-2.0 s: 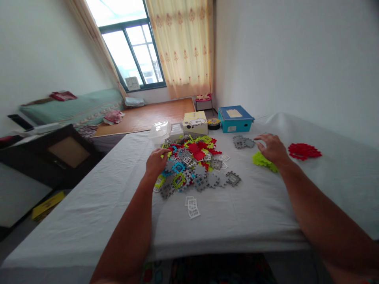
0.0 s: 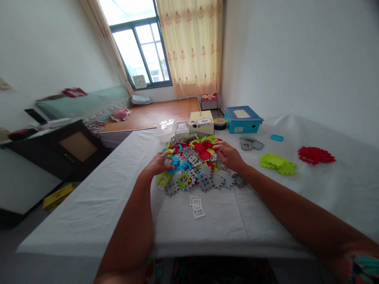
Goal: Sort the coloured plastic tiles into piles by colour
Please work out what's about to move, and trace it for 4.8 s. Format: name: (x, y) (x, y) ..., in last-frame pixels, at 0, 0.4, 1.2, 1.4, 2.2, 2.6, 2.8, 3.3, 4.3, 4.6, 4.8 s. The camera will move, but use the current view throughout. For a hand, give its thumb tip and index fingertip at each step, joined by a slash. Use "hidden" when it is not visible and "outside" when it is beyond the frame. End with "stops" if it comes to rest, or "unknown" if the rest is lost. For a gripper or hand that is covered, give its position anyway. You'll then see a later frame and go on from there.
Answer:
grey toothed tile: hidden hidden (199, 160) (200, 163) (246, 139) hidden hidden hidden hidden hidden hidden
grey toothed tile: hidden hidden hidden hidden hidden hidden hidden hidden hidden (204, 160) (212, 153)
left hand: (173, 168)/(173, 155) (182, 162)/(181, 149) (200, 166)/(200, 156) (202, 165)/(201, 160) (191, 158)/(193, 157) (196, 167)/(196, 166) (190, 158)/(191, 159) (195, 157)/(197, 155) (189, 160)/(193, 156) (200, 163)/(204, 164) (199, 163)/(205, 162)
right hand: (218, 153)/(212, 151) (216, 155)/(210, 154) (207, 164)/(200, 158) (206, 166)/(199, 161) (248, 137)/(248, 134) (238, 142)/(236, 135) (228, 144)/(224, 140) (221, 146)/(219, 146) (223, 149)/(220, 145) (207, 157)/(205, 157) (215, 151)/(215, 150)

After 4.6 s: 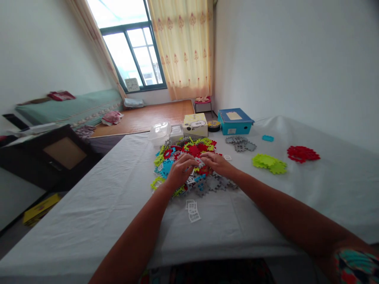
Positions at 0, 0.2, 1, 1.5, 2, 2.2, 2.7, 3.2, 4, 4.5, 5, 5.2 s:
grey toothed tile: (198, 163) (206, 155) (238, 141) hidden hidden hidden hidden hidden hidden hidden hidden hidden
grey toothed tile: hidden hidden hidden hidden (192, 168) (196, 164) (240, 142) hidden hidden hidden hidden hidden
grey open-frame tile: hidden hidden hidden hidden hidden hidden hidden hidden hidden (216, 170) (222, 166) (231, 141)
left hand: (194, 166)/(199, 167) (194, 166)/(200, 164) (183, 160)/(187, 159) (185, 179)/(189, 171) (190, 168)/(187, 166) (193, 167)/(192, 163) (192, 167)/(194, 164) (191, 173)/(195, 169) (184, 164)/(188, 161) (184, 165)/(190, 163) stops
right hand: (201, 160)/(199, 159) (209, 153)/(209, 152) (237, 141)/(236, 135) (220, 152)/(214, 149) (204, 163)/(201, 160) (202, 163)/(200, 159) (243, 139)/(244, 134) (214, 157)/(211, 156) (206, 161)/(203, 159) (217, 176)/(211, 166) (222, 163)/(222, 161) (234, 140)/(237, 139)

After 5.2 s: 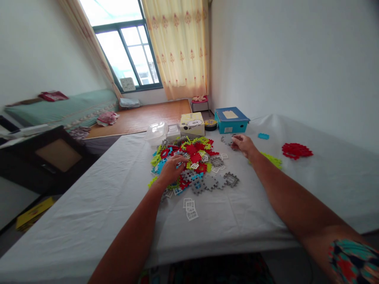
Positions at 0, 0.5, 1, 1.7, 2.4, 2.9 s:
solid red tile: (196, 158) (196, 158) (204, 148) (289, 148) hidden hidden
solid red tile: hidden hidden hidden (198, 146) (192, 150) (218, 142)
left hand: (184, 164)/(189, 163) (190, 168)/(194, 165) (190, 170)/(193, 169) (189, 169)/(192, 168) (187, 167)/(186, 171) (187, 167)/(187, 170)
right hand: (230, 138)/(233, 138) (208, 158)/(203, 151) (208, 149)/(205, 148) (285, 147)/(283, 143) (195, 152)/(191, 142) (222, 142)/(220, 138)

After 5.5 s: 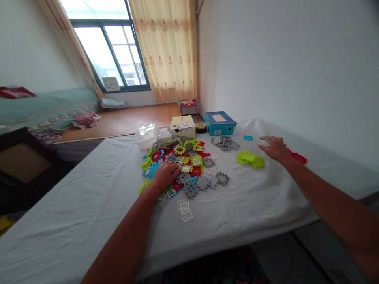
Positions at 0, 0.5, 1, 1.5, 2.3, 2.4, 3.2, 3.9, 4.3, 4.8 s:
red open-frame tile: (204, 155) (201, 153) (262, 142) hidden hidden hidden hidden hidden hidden hidden
red open-frame tile: (195, 170) (195, 170) (195, 170) (195, 170) (196, 164) (199, 162) hidden hidden hidden hidden
left hand: (181, 169)/(180, 173) (181, 170)/(179, 175) (181, 169)/(178, 174) (191, 176)/(194, 174) (181, 170)/(180, 172) stops
right hand: (250, 144)/(250, 140) (204, 155)/(203, 154) (264, 143)/(263, 141) (255, 147)/(252, 144) (203, 165)/(199, 164) (205, 162)/(202, 161) unknown

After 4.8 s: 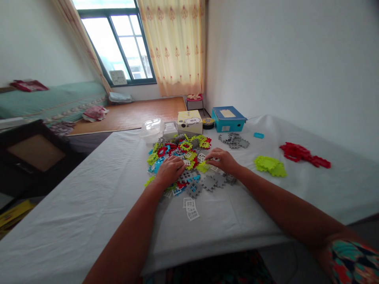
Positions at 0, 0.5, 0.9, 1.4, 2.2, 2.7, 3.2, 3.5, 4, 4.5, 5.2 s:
solid lime green tile: (204, 166) (225, 150) (270, 163) hidden hidden hidden hidden hidden hidden hidden hidden
solid lime green tile: hidden (202, 168) (202, 168) (202, 168) (209, 159) (270, 163) hidden hidden hidden hidden hidden
lime green open-frame tile: hidden hidden hidden hidden hidden hidden (205, 143) (205, 143) (205, 143) (248, 141) (264, 164)
right hand: (207, 163)/(206, 162) (229, 147)/(227, 144) (270, 154)/(269, 154) (209, 168)/(204, 164) (212, 152)/(211, 156) (270, 152)/(266, 153) unknown

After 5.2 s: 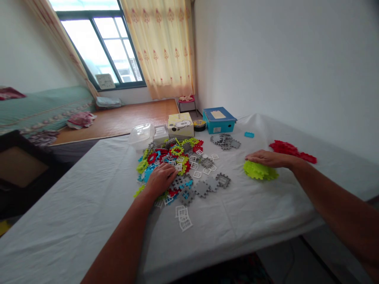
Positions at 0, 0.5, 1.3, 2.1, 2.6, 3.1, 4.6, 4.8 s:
grey open-frame tile: (207, 163) (206, 161) (227, 140) hidden hidden hidden hidden hidden
grey open-frame tile: (223, 181) (223, 181) (223, 181) (223, 181) (226, 176) (226, 135) hidden hidden
blue toothed tile: (186, 182) (186, 182) (186, 182) (186, 182) (186, 182) (186, 182) (247, 133) hidden
left hand: (178, 173)/(177, 177) (178, 173)/(177, 177) (178, 174)/(177, 176) (178, 174)/(178, 176) (178, 174)/(178, 176) (178, 173)/(178, 176) (170, 168)/(170, 171) (168, 166)/(167, 168)
right hand: (248, 160)/(243, 161) (206, 170)/(203, 159) (234, 137)/(232, 133) (227, 177)/(220, 169) (226, 177)/(218, 172) (223, 130)/(223, 128) (240, 131)/(243, 131) unknown

